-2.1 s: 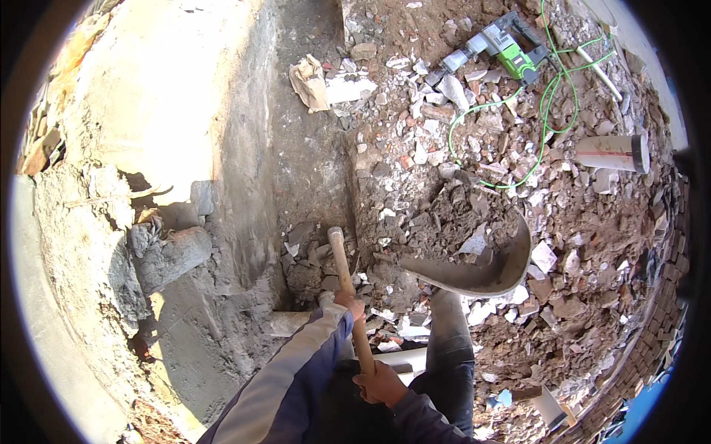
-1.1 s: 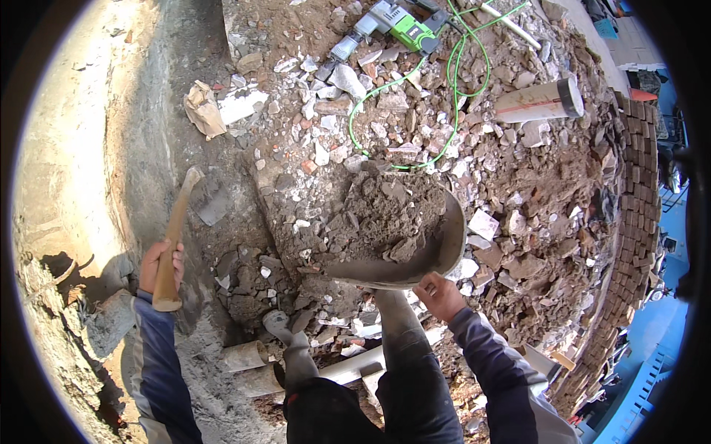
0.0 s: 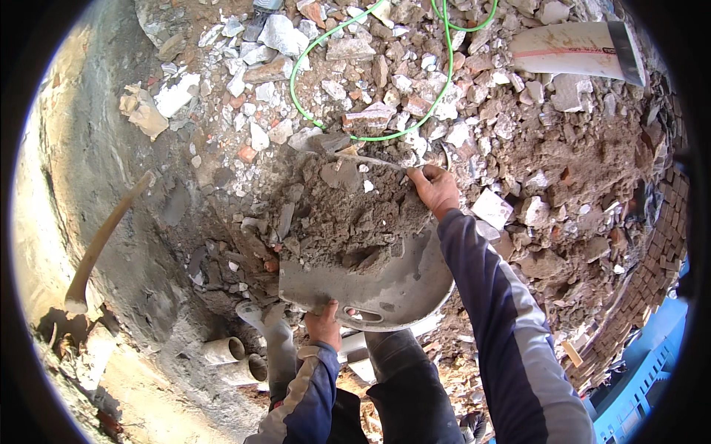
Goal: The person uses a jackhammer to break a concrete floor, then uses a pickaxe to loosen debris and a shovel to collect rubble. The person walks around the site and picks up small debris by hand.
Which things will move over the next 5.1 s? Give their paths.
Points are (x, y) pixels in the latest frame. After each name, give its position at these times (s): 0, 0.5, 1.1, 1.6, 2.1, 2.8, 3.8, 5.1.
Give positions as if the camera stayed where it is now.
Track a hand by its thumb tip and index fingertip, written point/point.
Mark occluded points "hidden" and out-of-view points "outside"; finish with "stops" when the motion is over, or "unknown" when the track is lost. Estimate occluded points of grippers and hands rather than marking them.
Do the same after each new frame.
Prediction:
gray plastic scoop pan: (364, 242) (287, 331) (614, 389) (508, 415) (598, 394) (608, 402) (654, 252) (454, 46)
left hand: (337, 308)/(325, 299) (209, 399)/(194, 375) (671, 337)/(668, 319) (579, 427)/(579, 414) (651, 380)/(652, 356) (614, 407)/(605, 390) outside (609, 389)/(605, 364)
right hand: (410, 171)/(416, 179) (367, 312)/(364, 319) (588, 390)/(587, 386) (499, 417)/(488, 416) (556, 413)/(553, 407) (569, 424)/(570, 413) (672, 263)/(665, 256) unknown

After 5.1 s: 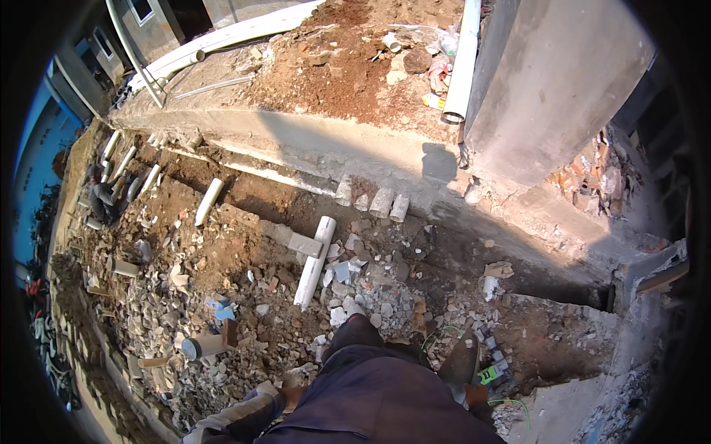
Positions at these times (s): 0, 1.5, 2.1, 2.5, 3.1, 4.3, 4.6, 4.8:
gray plastic scoop pan: (460, 364) (449, 310) (416, 265) (336, 266) (302, 273) (343, 275) (347, 286) (348, 287)
left hand: (316, 399)/(321, 399) (296, 336)/(299, 336) (293, 317)/(296, 323) (309, 284)/(300, 278) (277, 303)/(267, 298) (310, 283)/(307, 268) (312, 287)/(313, 276) (319, 286)/(311, 281)
right hand: (463, 385)/(471, 392) (454, 329)/(464, 331) (401, 287)/(409, 283) (360, 294)/(361, 286) (428, 302)/(434, 304) (394, 266)/(410, 256) (390, 271)/(408, 255) (389, 278)/(396, 252)

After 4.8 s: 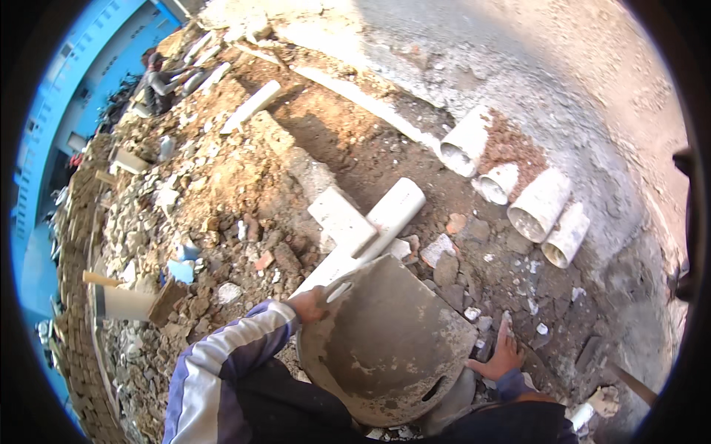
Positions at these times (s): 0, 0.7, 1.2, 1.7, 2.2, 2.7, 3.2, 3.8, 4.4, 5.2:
gray plastic scoop pan: (384, 342) (381, 328) (387, 327) (378, 342) (384, 345) (383, 335) (381, 340) (380, 339) (381, 343) (376, 344)
gray-brown concrete chunk: (446, 269) (446, 269) (446, 269) (446, 269) (442, 263) (446, 264) (467, 234) hidden hidden hidden
brown rubble chunk: (452, 296) (452, 296) (452, 296) (452, 296) (452, 296) (452, 296) hidden hidden hidden (221, 212)
left hand: (329, 313)/(323, 293) (335, 312)/(323, 290) (329, 312)/(315, 297) (286, 318)/(296, 295) (290, 331)/(295, 307) (291, 335)/(289, 306) (292, 342)/(289, 312) (308, 343)/(301, 312) (305, 349)/(299, 323) (301, 345)/(295, 314)
right hand: (469, 366)/(511, 320) (492, 328)/(504, 307) (506, 244)/(509, 241) (480, 273)/(493, 258) (434, 279)/(455, 250) (439, 288)/(458, 256) (457, 229)/(466, 234) (437, 294)/(450, 276) (449, 302)/(454, 277) (350, 234)/(355, 198)

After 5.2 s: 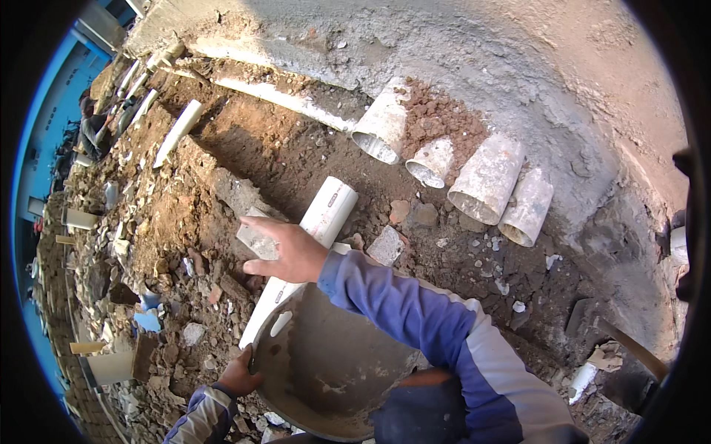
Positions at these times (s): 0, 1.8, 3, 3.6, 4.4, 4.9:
gray plastic scoop pan: (331, 366) (368, 335) stops
left hand: (264, 377)/(251, 346) (210, 395)/(208, 374) (295, 437)/(288, 411) (264, 395)/(259, 367) (243, 374)/(236, 353) (252, 376)/(250, 355)
right hand: (267, 265)/(265, 223) (503, 249)/(527, 228) (102, 432)/(99, 377) (538, 279)/(545, 279) (502, 284)/(515, 286) (312, 389)/(293, 308)

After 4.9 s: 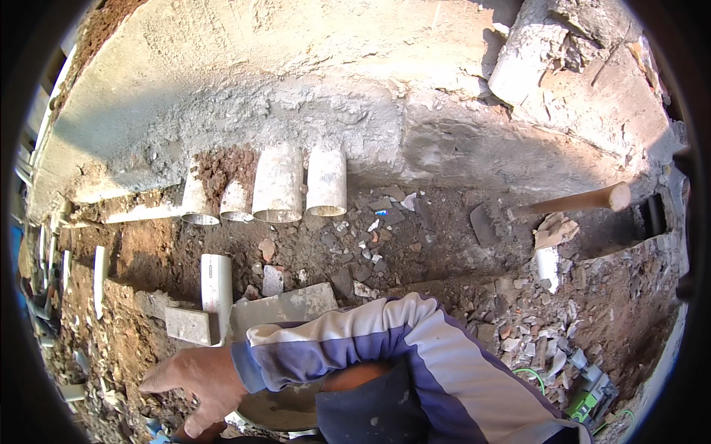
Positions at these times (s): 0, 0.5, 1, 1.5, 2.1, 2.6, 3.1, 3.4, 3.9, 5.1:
flat dark gray shard: hidden hidden hidden (395, 254) (386, 256) (388, 247) (357, 240) hidden hidden hidden
left hand: (222, 428)/(216, 415) (213, 427)/(212, 419) (213, 420)/(210, 412) (211, 415)/(206, 404) (213, 405)/(206, 392) (237, 398)/(224, 370) (292, 391)/(283, 372) (290, 371)/(288, 363) (253, 406)/(245, 381) (241, 398)/(231, 376)
right hand: (189, 387)/(162, 340) (395, 212)/(415, 195) (381, 229)/(394, 211) (414, 223)/(437, 217) (381, 272)/(397, 244) (400, 260)/(392, 241) (353, 256)/(339, 243) (75, 403)/(50, 351) (309, 248)/(314, 234) (367, 297)/(363, 268)

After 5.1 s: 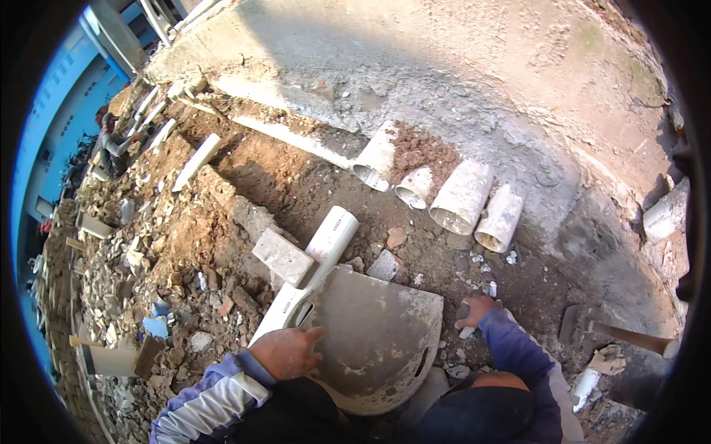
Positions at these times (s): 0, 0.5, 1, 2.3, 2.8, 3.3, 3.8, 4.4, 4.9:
gray plastic scoop pan: (369, 339) (369, 339) (369, 339) (369, 339) (369, 339) (369, 339) (369, 339) (363, 347) (338, 364)
handful of dark rubble bits: (464, 311) (522, 302) hidden hidden hidden hidden hidden hidden hidden
white plaster fragment: (467, 331) (467, 331) (467, 331) (467, 331) (468, 326) (461, 302) hidden hidden hidden
left hand: (317, 357)/(320, 331) (332, 366)/(343, 344) (345, 358)/(351, 348) (311, 348)/(314, 321) (307, 351)/(310, 322) (323, 402)/(335, 373) (301, 373)/(308, 346) (288, 378)/(289, 371) (258, 391)/(262, 382)
right hand: (458, 328)/(466, 302) (508, 315)/(529, 299) (65, 291)/(45, 180) (457, 316)/(487, 291) (458, 324)/(483, 290) (443, 294)/(450, 268) (447, 264)/(451, 261) (406, 275)/(404, 257) (395, 287)/(376, 264)

